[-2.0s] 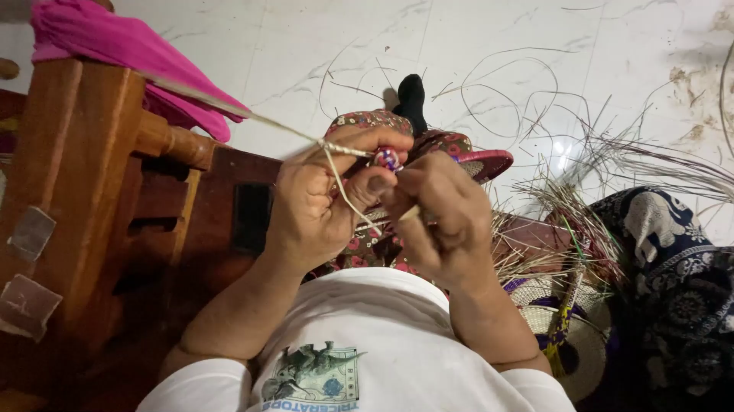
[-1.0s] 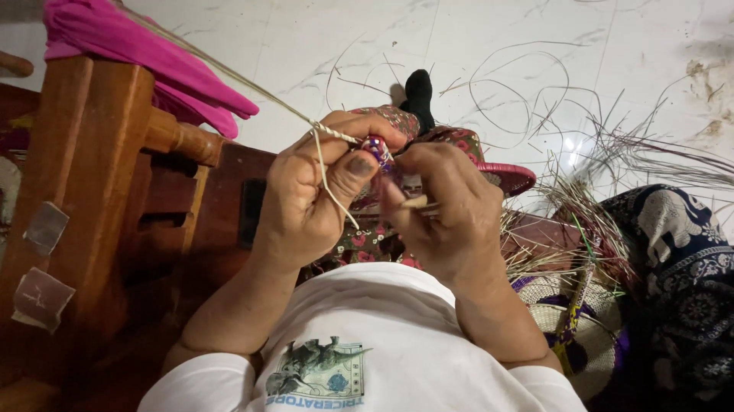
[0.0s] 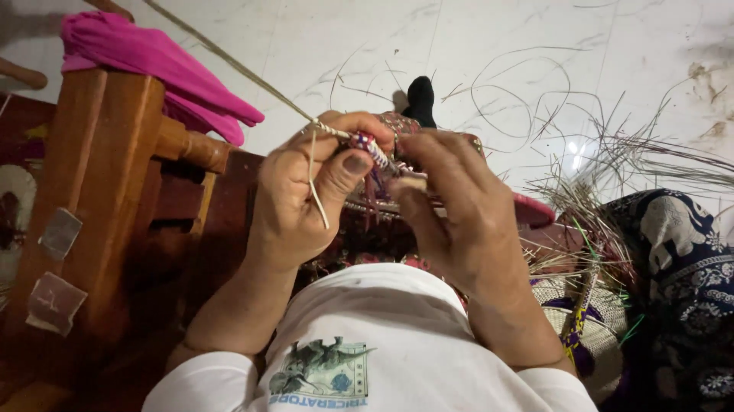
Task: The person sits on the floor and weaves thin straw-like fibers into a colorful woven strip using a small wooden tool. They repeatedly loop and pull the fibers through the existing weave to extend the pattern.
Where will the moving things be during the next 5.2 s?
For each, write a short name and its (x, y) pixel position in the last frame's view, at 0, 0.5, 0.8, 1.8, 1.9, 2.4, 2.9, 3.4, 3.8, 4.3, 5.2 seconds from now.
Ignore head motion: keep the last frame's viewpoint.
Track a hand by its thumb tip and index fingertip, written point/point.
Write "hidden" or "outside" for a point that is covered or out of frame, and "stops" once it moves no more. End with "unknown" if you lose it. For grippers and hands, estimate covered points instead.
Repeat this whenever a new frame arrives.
woven straw piece with red rim: (378, 183) (379, 176) (371, 203) (343, 200) (339, 200) (356, 231) (361, 236) (378, 255) (385, 248) (386, 223) (383, 223)
small pointed wooden tool: (413, 182) (406, 185) (432, 166) hidden hidden (362, 183) (362, 181) (353, 193) (374, 183) (364, 151) (352, 162)
left hand: (359, 152)/(386, 142) (360, 166)/(381, 138) (367, 159)/(390, 126) (337, 87)/(345, 80) (322, 91)/(323, 82) (273, 144)/(293, 135) (284, 151)/(299, 147) (296, 143)/(306, 139) (312, 132)/(314, 149) (325, 131)/(334, 122) (323, 138)/(319, 152)
right hand: (395, 182)/(405, 143) (370, 187)/(394, 160) (423, 170)/(396, 149) (417, 126)/(403, 124) (371, 132)/(367, 124) (329, 164)/(333, 165) (328, 176)/(334, 163) (327, 177)/(339, 176) (355, 177)/(355, 184) (385, 150)/(370, 148) (363, 166)/(355, 141)

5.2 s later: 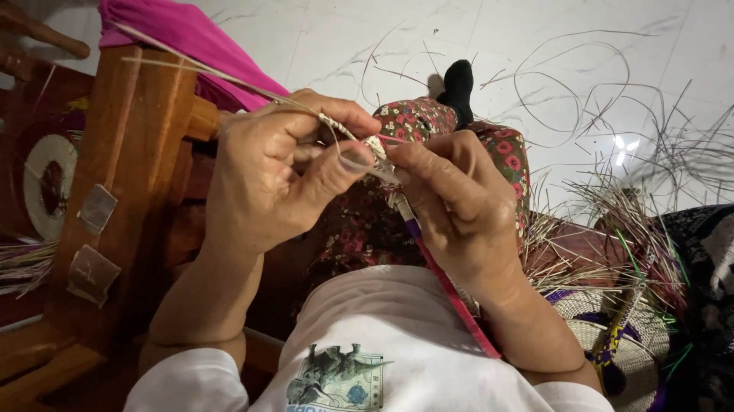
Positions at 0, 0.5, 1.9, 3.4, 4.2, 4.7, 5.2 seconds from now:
woven straw piece with red rim: (422, 243) (411, 229) (418, 228) (434, 267) (423, 272) (415, 273) (415, 263)
small pointed wooden tool: (390, 169) hidden hidden (388, 161) (369, 166) (355, 162) hidden
left hand: (365, 151)/(356, 159) (368, 132)/(326, 174) (378, 131)/(382, 133) (340, 148)/(365, 136) (350, 187)/(352, 180) (331, 163)/(315, 154) (351, 169)/(342, 143)
right hand: (402, 173)/(396, 147) (405, 174)/(392, 144) (430, 184)/(401, 142) (366, 184)/(393, 150) (353, 185)/(371, 159) (338, 177)/(362, 159) (354, 168)/(358, 158)

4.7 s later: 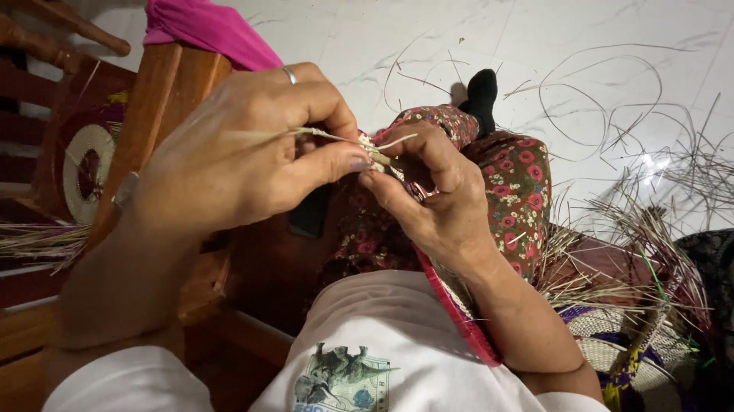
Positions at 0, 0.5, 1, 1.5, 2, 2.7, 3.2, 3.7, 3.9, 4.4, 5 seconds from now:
woven straw piece with red rim: (436, 272) (437, 261) (439, 262) (431, 249) (430, 249) (433, 250) (434, 251) (437, 256) (434, 256) (433, 253) (443, 252)
left hand: (360, 160)/(345, 150) (379, 166)/(372, 141) (362, 133)/(347, 134) (370, 125)/(356, 126) (373, 119)/(352, 117) (371, 112)/(346, 111) (363, 129)/(351, 124) (383, 132)/(352, 125) (375, 134)/(358, 125) (372, 125)/(351, 124) (386, 146)/(378, 119)
right hand: (364, 174)/(389, 158) (382, 166)/(386, 156) (372, 161)/(394, 148) (373, 158)/(395, 147) (373, 156)/(394, 147) (373, 153)/(398, 145) (377, 154)/(403, 150) (377, 150)/(405, 148) (371, 158)/(393, 141) (373, 151)/(388, 139) (400, 145)/(398, 147)

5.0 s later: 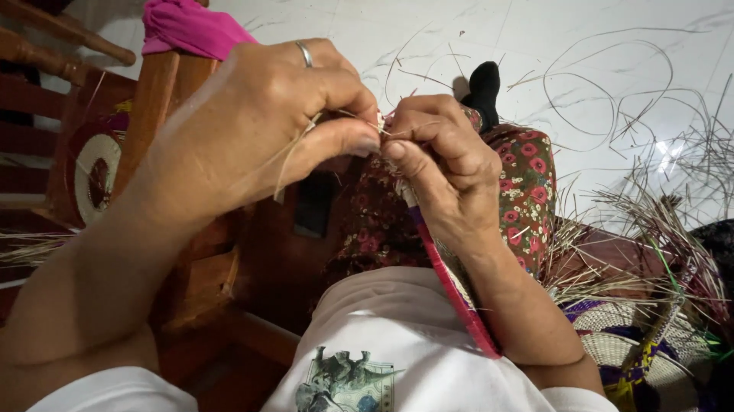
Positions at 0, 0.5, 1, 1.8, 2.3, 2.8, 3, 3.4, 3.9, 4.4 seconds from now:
small pointed wooden tool: hidden (389, 135) hidden hidden (388, 128) (387, 128) (388, 127) (391, 130) (404, 131) (400, 125)
left hand: (377, 146)/(368, 119) (368, 126)/(355, 128) (359, 114)/(353, 114) (356, 109)/(350, 111) (360, 106)/(351, 114) (355, 100)/(351, 109) (362, 102)/(355, 107) (370, 107)/(357, 108) (377, 115)/(355, 111) (363, 108)/(351, 106)
right hand: (390, 144)/(389, 146) (380, 143)/(401, 138) (376, 141)/(396, 133) (375, 136)/(399, 133) (376, 140)/(405, 139) (378, 139)/(407, 138) (377, 137)/(406, 133) (381, 139)/(408, 137) (382, 139)/(406, 123) (377, 138)/(398, 118)

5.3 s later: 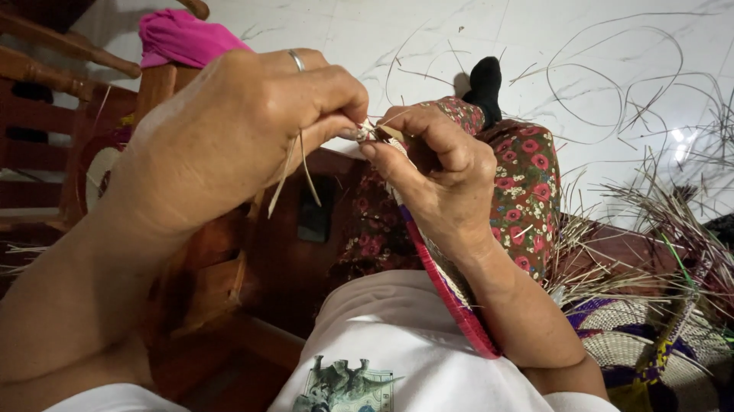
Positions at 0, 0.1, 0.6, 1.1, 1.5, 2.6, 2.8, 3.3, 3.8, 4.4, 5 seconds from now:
woven straw piece with red rim: (431, 254) (432, 253) (431, 253) (430, 253) (428, 254) (428, 255) (429, 254) (424, 250) (420, 242) (423, 244) (425, 253)
right hand: (369, 143)/(390, 130) (367, 145)/(389, 130) (365, 147)/(386, 127) (366, 147)/(383, 133) (363, 147)/(375, 130) (391, 144)/(389, 144) (379, 145)/(384, 137) (375, 146)/(374, 127) (366, 149)/(371, 130) (368, 157)/(372, 136) (365, 151)/(377, 135)

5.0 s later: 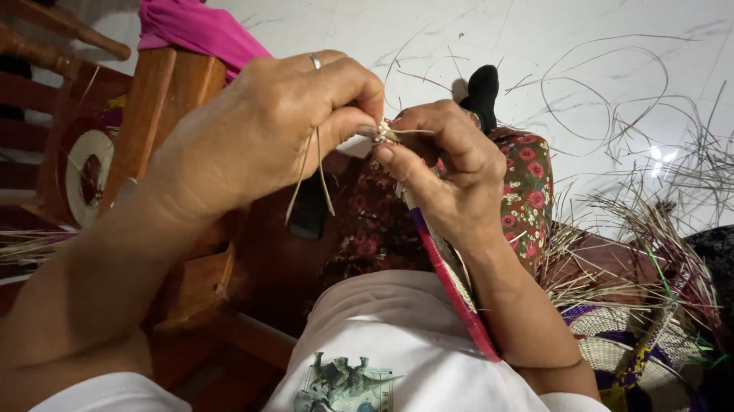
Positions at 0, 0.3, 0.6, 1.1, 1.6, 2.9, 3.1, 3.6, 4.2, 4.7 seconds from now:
left hand: (375, 120)/(372, 115) (375, 131)/(367, 123) (379, 149)/(370, 140) (372, 146)/(347, 128) (334, 115)/(341, 116) (362, 121)/(353, 112) (370, 130)/(357, 116) (358, 112)/(354, 113) (358, 113)/(351, 110) (343, 111)/(340, 111)
right hand: (381, 147)/(394, 132) (384, 142)/(402, 126) (378, 152)/(385, 149) (376, 148)/(374, 139) (368, 138)/(383, 134) (364, 144)/(375, 128) (375, 130)/(384, 130) (407, 134)/(396, 140) (380, 131)/(395, 129) (372, 132)/(393, 130)

